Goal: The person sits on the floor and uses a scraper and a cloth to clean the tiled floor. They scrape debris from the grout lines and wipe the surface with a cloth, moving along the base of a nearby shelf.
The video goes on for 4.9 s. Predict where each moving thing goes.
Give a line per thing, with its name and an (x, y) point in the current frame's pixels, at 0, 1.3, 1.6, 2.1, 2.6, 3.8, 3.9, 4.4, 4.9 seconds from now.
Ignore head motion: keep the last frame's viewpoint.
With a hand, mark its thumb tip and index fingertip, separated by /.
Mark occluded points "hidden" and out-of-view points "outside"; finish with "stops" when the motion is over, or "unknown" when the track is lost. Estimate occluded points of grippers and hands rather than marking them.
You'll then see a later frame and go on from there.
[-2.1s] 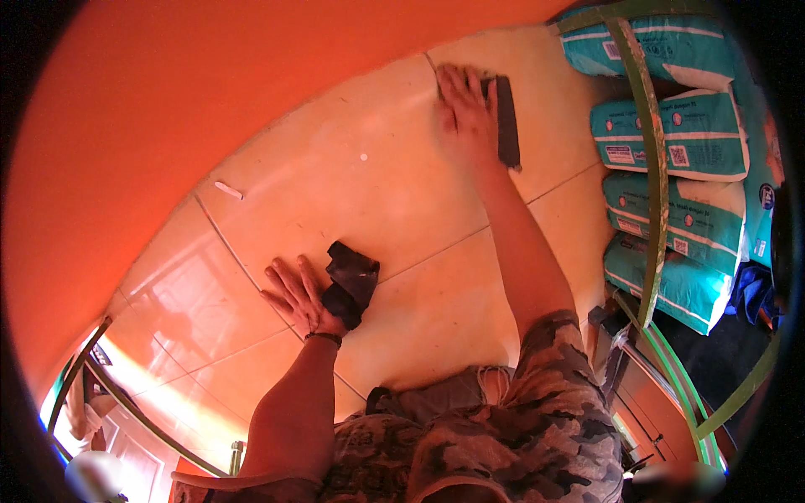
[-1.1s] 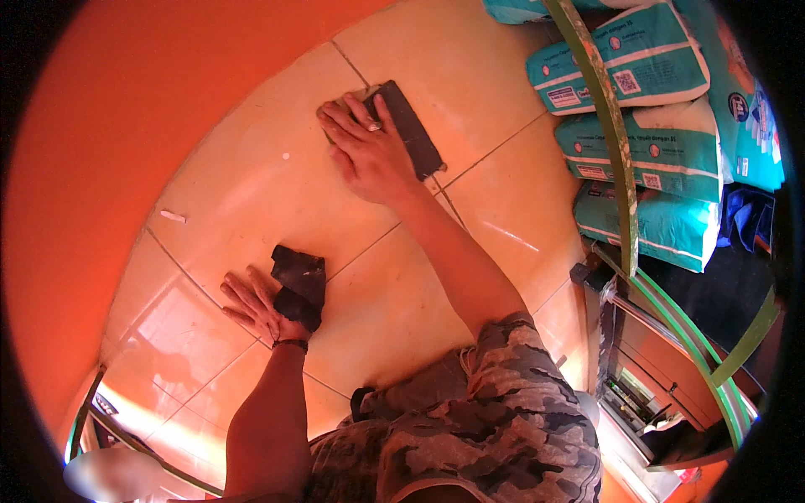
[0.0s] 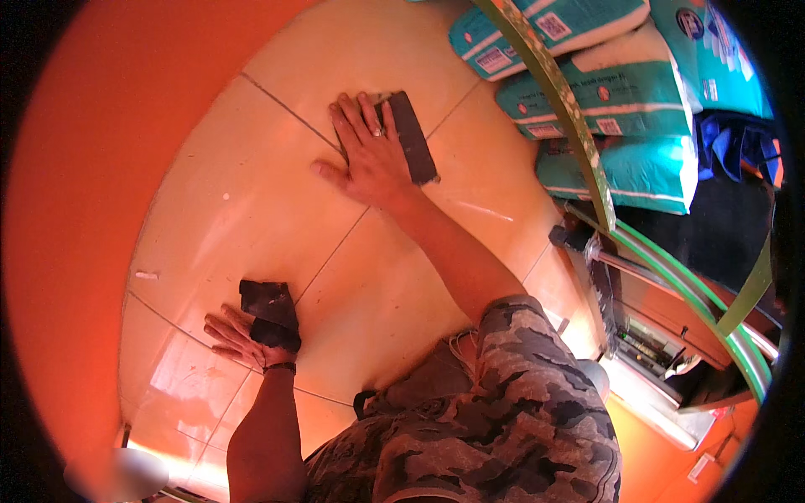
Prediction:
dark and tan sandpaper sheets: (395, 140) (437, 149) (446, 125) (444, 113) (400, 77) (385, 51) (365, 69) (380, 57) (330, 100)
right hand: (317, 147)/(342, 92) (392, 87)/(441, 84) (405, 70)/(455, 69) (381, 72)/(430, 54) (316, 70)/(349, 29) (298, 58)/(328, 12) (289, 78)/(312, 26) (283, 68)/(317, 23) (264, 136)/(277, 80)

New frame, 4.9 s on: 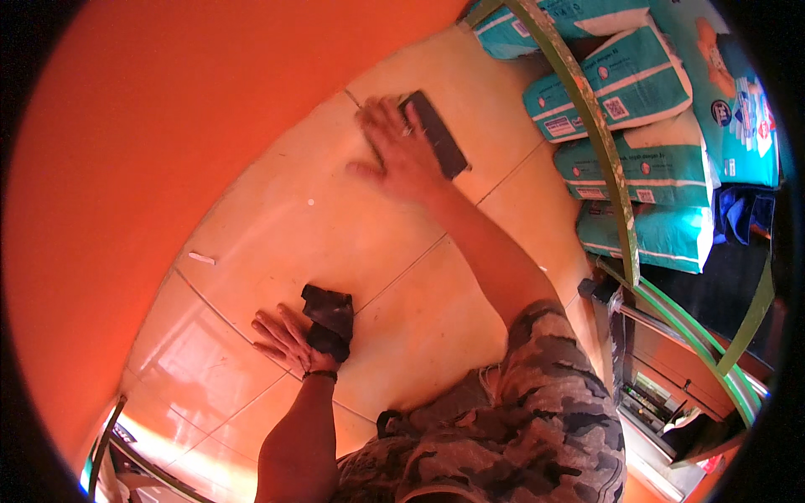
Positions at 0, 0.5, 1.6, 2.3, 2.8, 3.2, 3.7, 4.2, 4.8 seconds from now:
dark and tan sandpaper sheets: (423, 137) (432, 121) (471, 193) (487, 147) (460, 133) (455, 127) (451, 118) (471, 157) (455, 162)
right hand: (357, 155)/(376, 106) (363, 120)/(390, 79) (404, 210)/(419, 164) (427, 118)/(435, 93) (420, 118)/(412, 103) (420, 110)/(415, 94) (404, 107)/(397, 91) (441, 140)/(436, 129) (425, 165)/(420, 130)

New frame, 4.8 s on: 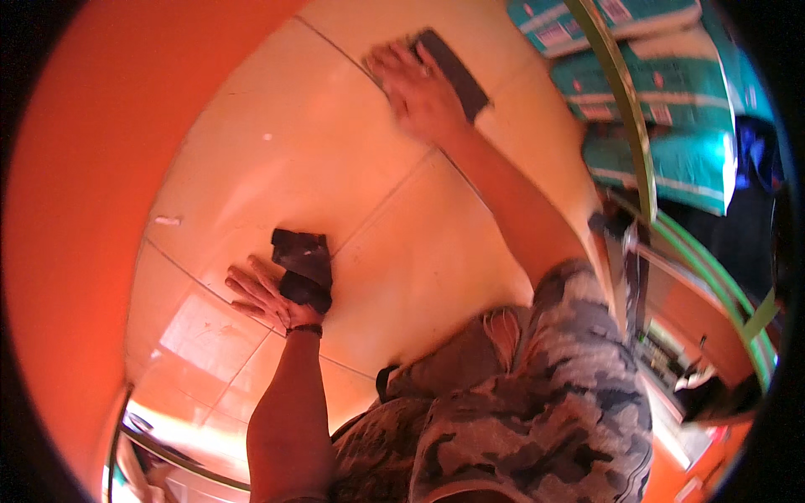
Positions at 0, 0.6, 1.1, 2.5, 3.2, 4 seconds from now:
dark and tan sandpaper sheets: (436, 78) (479, 140) (503, 115) (542, 109) (529, 120) (423, 213)
right hand: (402, 84)/(391, 46) (467, 91)/(473, 62) (453, 95)/(456, 67) (497, 76)/(512, 67) (485, 85)/(505, 74) (374, 201)/(384, 174)

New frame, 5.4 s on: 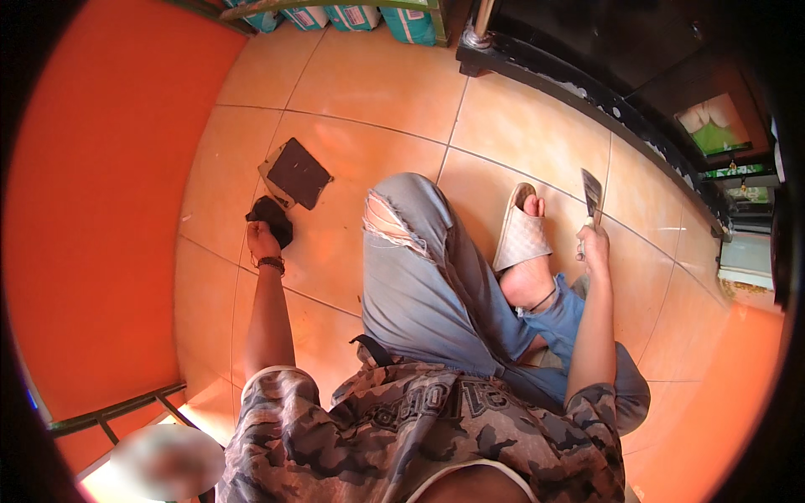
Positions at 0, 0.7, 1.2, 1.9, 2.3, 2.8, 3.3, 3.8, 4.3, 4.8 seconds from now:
dark and tan sandpaper sheets: (297, 174) (297, 174) (290, 176) (417, 109) (423, 123) (431, 121) (426, 122) (417, 105) (325, 172) (303, 181)
black cloth: (270, 220) (430, 141) (461, 163) stops
metal scraper with pale handle: (594, 210) (552, 201) (572, 202) (576, 212) (578, 207) (578, 212) (605, 201) (573, 204) (571, 212) (599, 198)
left hand: (262, 224)/(262, 220) (401, 130)/(389, 126) (325, 173)/(293, 163) (443, 170)/(429, 106) (438, 174)/(432, 123) (444, 175)/(443, 130) (441, 163)/(441, 125) (427, 144)/(433, 115) (358, 209)/(347, 176) (346, 203)/(331, 175)
right hand: (581, 230)/(583, 228) (544, 224)/(552, 219) (558, 229)/(565, 229) (559, 239)/(567, 245) (556, 230)/(567, 232) (555, 236)/(565, 243) (570, 229)/(578, 233) (553, 234)/(567, 236) (555, 242)/(572, 231) (580, 229)/(597, 228)

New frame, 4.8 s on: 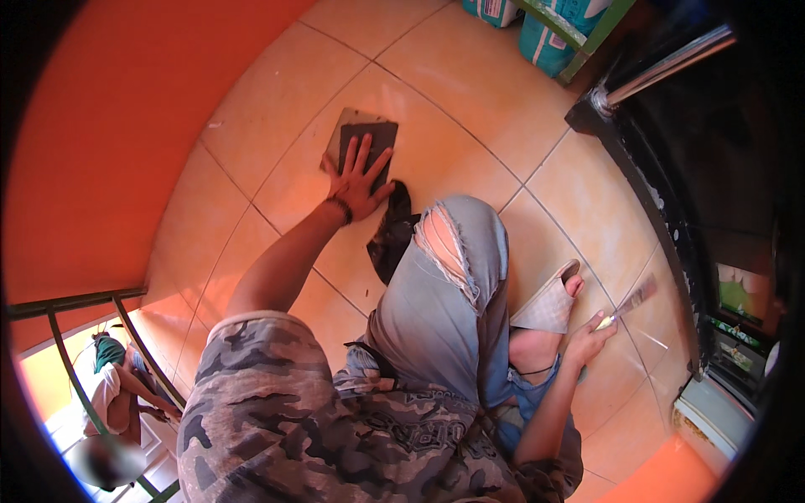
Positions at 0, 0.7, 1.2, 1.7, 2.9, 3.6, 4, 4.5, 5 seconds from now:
dark and tan sandpaper sheets: (361, 148) (362, 128) (279, 139) stops
metal scraper with pale handle: (629, 302) (628, 296) (559, 192) (437, 87) (439, 46) (438, 88) (442, 94) (437, 83) (439, 63)
left hand: (392, 188)/(389, 151) (394, 168)/(390, 130) (316, 157)/(298, 132) (317, 165)/(298, 138) (317, 176)/(302, 142) unknown
right hand: (594, 313)/(608, 318) (604, 313)/(624, 314) (558, 222)/(569, 202) (447, 106)/(452, 102) (449, 59)/(460, 53) (437, 111)/(446, 105) (438, 114)/(448, 112) (442, 104)/(454, 100) (448, 76)/(458, 73)

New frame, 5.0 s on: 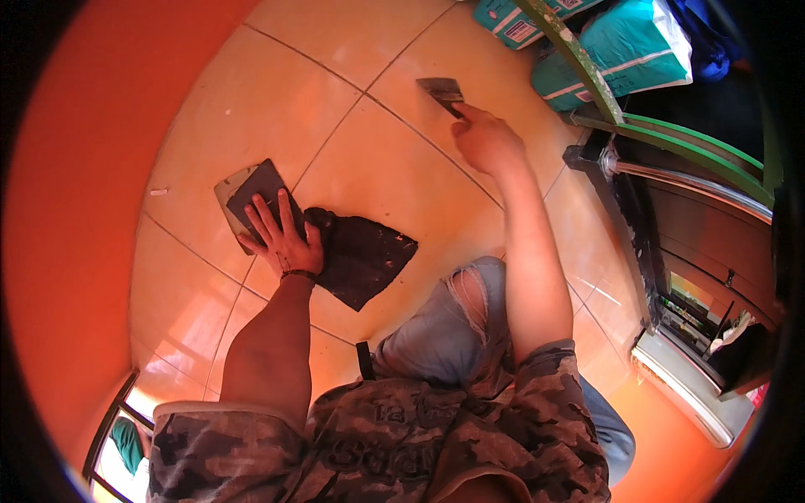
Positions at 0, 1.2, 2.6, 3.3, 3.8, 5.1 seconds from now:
metal scraper with pale handle: (448, 101) (427, 102) (526, 91) (484, 133) (399, 66) (345, 41)
right hand: (462, 126)/(465, 111) (439, 145)/(432, 123) (517, 131)/(524, 94) (507, 188)/(494, 143) (434, 95)/(414, 69) (367, 73)/(352, 43)

